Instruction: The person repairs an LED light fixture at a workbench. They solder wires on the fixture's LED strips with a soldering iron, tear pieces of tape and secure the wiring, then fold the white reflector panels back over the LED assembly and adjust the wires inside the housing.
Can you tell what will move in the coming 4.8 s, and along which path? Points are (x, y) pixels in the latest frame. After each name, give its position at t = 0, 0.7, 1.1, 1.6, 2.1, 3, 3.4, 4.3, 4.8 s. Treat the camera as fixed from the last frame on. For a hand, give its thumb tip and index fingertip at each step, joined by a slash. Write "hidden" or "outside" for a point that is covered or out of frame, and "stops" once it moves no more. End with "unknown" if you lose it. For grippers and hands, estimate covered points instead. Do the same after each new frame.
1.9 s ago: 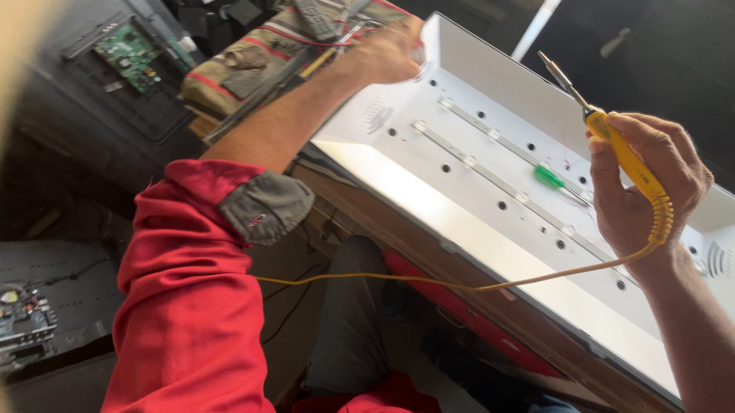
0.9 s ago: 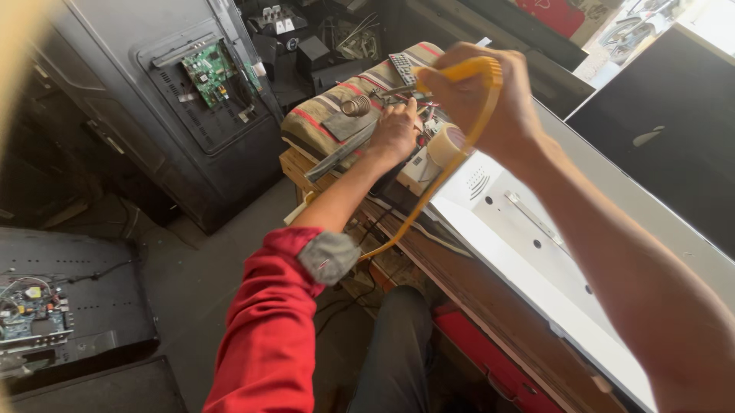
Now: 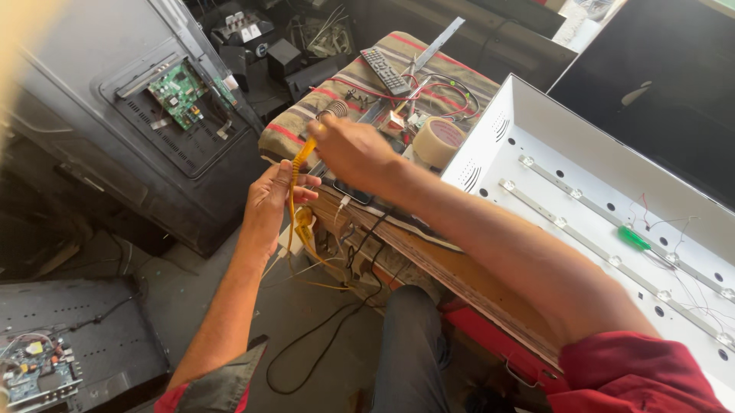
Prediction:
roll of clear tape: (439, 141) (418, 94) (537, 112) (656, 191) (690, 234) (692, 263) (709, 270) (704, 276) (689, 270)
left hand: (282, 163)/(306, 165) (364, 152)/(335, 111) (529, 130)/(499, 73) (634, 141)/(607, 178) (674, 186)/(644, 214) (691, 280)/(668, 206) (700, 300)/(695, 220) (707, 294)/(687, 230) (688, 244)/(686, 231)
right hand: (330, 149)/(329, 134) (425, 124)/(430, 117) (528, 146)/(523, 129) (655, 219)/(643, 200) (703, 258)/(681, 231) (717, 277)/(709, 247) (717, 275)/(682, 253) (725, 271)/(682, 256) (701, 264)/(666, 249)

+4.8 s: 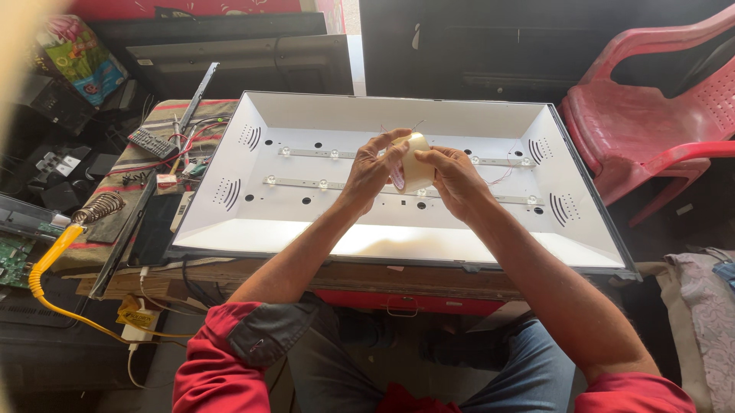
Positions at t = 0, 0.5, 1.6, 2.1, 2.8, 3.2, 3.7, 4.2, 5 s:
roll of clear tape: (411, 163) (410, 165) (400, 130) (403, 131) (409, 151) (408, 156) (403, 162) (404, 165) (404, 183)
left hand: (403, 145)/(410, 134) (401, 139)/(404, 142) (408, 140)/(396, 147) (405, 140)/(395, 148) (416, 154)/(395, 121) (418, 158)/(402, 129) (406, 152)/(396, 133) (408, 152)/(398, 134) (411, 152)/(408, 149)
right hand: (421, 153)/(411, 154) (426, 145)/(415, 146) (419, 129)/(426, 110) (415, 134)/(423, 117) (430, 140)/(419, 138) (430, 139)/(418, 144) (428, 148)/(412, 149) (429, 146)/(419, 152) (435, 174)/(430, 168)

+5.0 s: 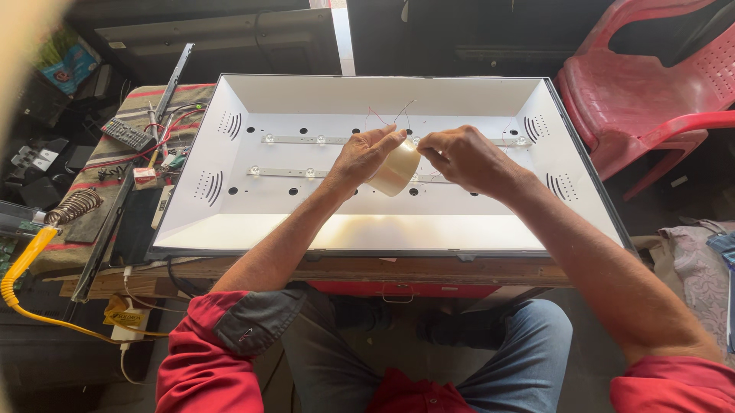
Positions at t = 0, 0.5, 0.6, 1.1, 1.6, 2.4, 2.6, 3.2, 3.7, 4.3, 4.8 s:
roll of clear tape: (394, 168) (391, 167) (391, 171) (391, 171) (397, 177) (391, 184) (391, 184) (391, 177) (399, 174) (387, 158) (369, 157)
left hand: (400, 134)/(398, 130) (397, 134)/(403, 145) (398, 137)/(403, 148) (400, 138)/(404, 154) (408, 152)/(406, 145) (410, 163)/(407, 162) (402, 156)/(399, 160) (385, 144)/(387, 147) (382, 151)/(379, 157) (364, 137)/(367, 144) (345, 126)/(346, 134)
right hand: (426, 156)/(421, 150) (427, 150)/(424, 146) (427, 146)/(423, 143) (425, 163)/(416, 156) (428, 164)/(431, 158) (414, 168)/(420, 166) (407, 165)/(410, 152) (394, 189)/(393, 141) (401, 177)/(401, 139) (391, 168)/(388, 130) (372, 139)/(358, 123)

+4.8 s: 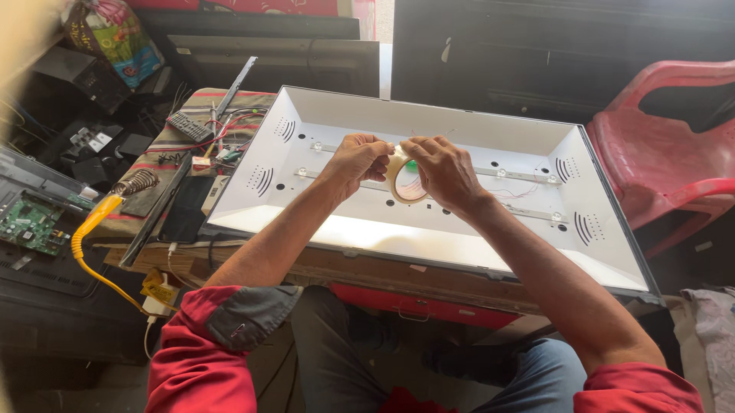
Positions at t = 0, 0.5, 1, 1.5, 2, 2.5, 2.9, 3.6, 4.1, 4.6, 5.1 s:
yellow soldering iron: (105, 208) (105, 208) (105, 208) (105, 208) (105, 208) (105, 208) (110, 202) (366, 129) (428, 124) (411, 119) (404, 121)
roll of clear tape: (409, 176) (400, 181) (394, 187) (374, 180) (273, 152) (106, 158) (87, 158) (244, 129) (343, 163) (340, 171) (345, 172)
left hand: (391, 145)/(390, 152) (393, 152)/(398, 144) (385, 152)/(384, 156) (352, 126)/(350, 132) (217, 87)/(218, 94) (28, 99)/(35, 103) (10, 97)/(14, 102) (217, 65)/(218, 67) (336, 101)/(339, 107) (333, 110)/(336, 113) (331, 115)/(335, 116)
right hand: (414, 160)/(404, 144) (412, 159)/(393, 151) (404, 164)/(385, 155) (376, 174)/(366, 164) (283, 153)/(271, 144) (170, 199)/(157, 183) (120, 215)/(105, 205) (387, 123)/(378, 122) (445, 116)/(433, 117) (427, 109)/(417, 109) (419, 110)/(409, 110)

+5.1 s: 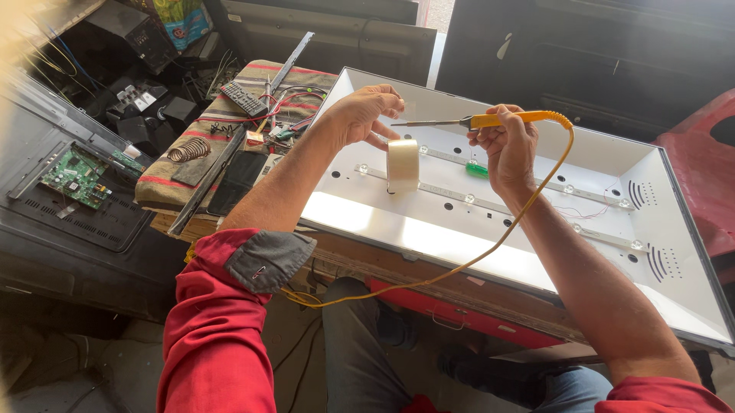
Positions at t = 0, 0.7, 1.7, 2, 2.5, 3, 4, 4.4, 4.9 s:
yellow soldering iron: (482, 120) (495, 120) (492, 119) (514, 116) (556, 91) (293, 99) (163, 175) stops
roll of clear tape: (403, 165) (404, 166) (403, 168) (398, 165) (364, 136) stops
piece of clear tape: hidden hidden (407, 103) (402, 99) (406, 103) (186, 123) (243, 97) (486, 89) (548, 134)
left hand: (401, 104)/(402, 106) (404, 101)/(406, 103) (398, 96)/(403, 101) (391, 91)/(395, 94) (411, 125)/(412, 122) (177, 126)/(179, 130) (225, 87)/(233, 92) (477, 100)/(473, 96) (540, 136)/(542, 134)
right hand: (503, 112)/(489, 110) (517, 113)/(503, 110) (513, 110)/(499, 110) (539, 106)/(526, 105) (591, 83)/(572, 87) (304, 104)/(294, 90) (229, 159)/(224, 152) (510, 86)/(486, 97) (557, 132)/(550, 136)

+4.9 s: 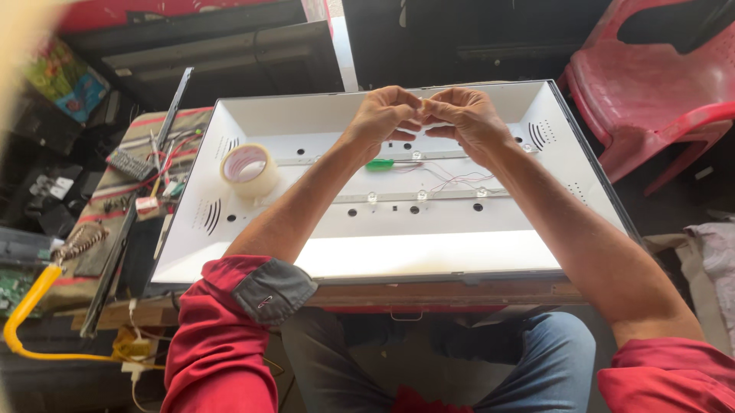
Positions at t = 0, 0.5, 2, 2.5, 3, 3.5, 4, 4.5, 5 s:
piece of clear tape: (423, 106) (441, 91) (370, 110) (366, 124) (362, 130) (364, 132) (364, 125) (364, 124) (362, 130)
thin red and black wires: (396, 146) (396, 146) (364, 136) stops
left hand: (416, 110)/(419, 106) (411, 121)/(400, 116) (361, 136)/(361, 138) (359, 136)/(360, 139) (361, 138)/(360, 140) (365, 137)/(364, 144) (360, 136)/(361, 139) (357, 134)/(356, 137) (361, 129)/(360, 134)
right hand: (428, 101)/(426, 107) (442, 98)/(443, 96) (371, 131)/(373, 109) (367, 131)/(367, 130) (365, 136)/(368, 132) (365, 136)/(369, 130) (366, 135)/(370, 107) (368, 134)/(378, 128) (365, 137)/(365, 134)

